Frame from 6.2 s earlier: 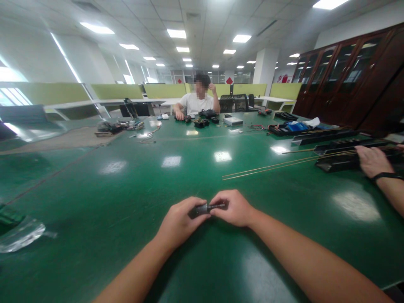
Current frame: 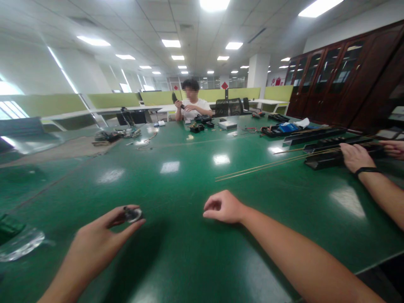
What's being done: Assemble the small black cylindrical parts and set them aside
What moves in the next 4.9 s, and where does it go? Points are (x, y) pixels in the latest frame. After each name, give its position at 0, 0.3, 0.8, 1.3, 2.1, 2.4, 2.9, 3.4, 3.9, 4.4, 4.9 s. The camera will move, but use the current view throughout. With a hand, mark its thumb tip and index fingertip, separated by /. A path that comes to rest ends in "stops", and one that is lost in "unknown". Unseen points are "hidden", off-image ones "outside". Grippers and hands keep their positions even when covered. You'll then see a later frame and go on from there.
small black cylindrical part with shaft: (133, 215) (194, 196) (197, 203) (200, 197) (195, 196) (198, 199) (200, 202) (199, 200) (198, 200) stops
left hand: (143, 216)/(138, 210) (201, 200)/(198, 192) (201, 206)/(199, 197) (199, 203)/(203, 189) (196, 201)/(196, 193) (197, 204)/(199, 195) (199, 207)/(203, 197) (199, 206)/(202, 196) (197, 205)/(201, 195) (196, 204)/(199, 194) (195, 203)/(197, 194)
right hand: (203, 217)/(205, 212) (206, 211)/(204, 199) (203, 208)/(200, 200) (204, 205)/(203, 203) (204, 206)/(204, 202) (206, 204)/(206, 193) (206, 205)/(204, 202) (206, 203)/(206, 201) stops

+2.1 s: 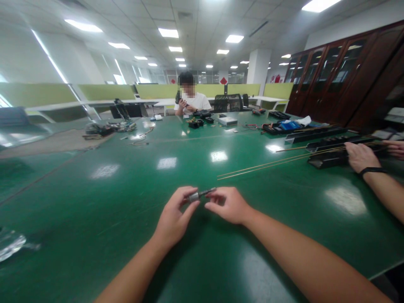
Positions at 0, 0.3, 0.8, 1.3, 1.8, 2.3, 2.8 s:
left hand: (197, 201)/(197, 192) (198, 204)/(201, 195) (201, 207)/(205, 197) (200, 206)/(204, 196) (199, 205)/(202, 195) (197, 205)/(200, 194) (196, 204)/(198, 193)
right hand: (206, 207)/(205, 202) (207, 205)/(208, 192) (208, 206)/(206, 202) (208, 203)/(208, 201) stops

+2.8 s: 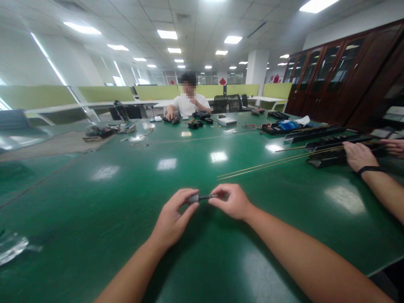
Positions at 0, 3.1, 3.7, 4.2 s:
right hand: (210, 201)/(211, 199) (204, 219)/(206, 215) (204, 220)/(205, 216) (207, 209)/(206, 204)

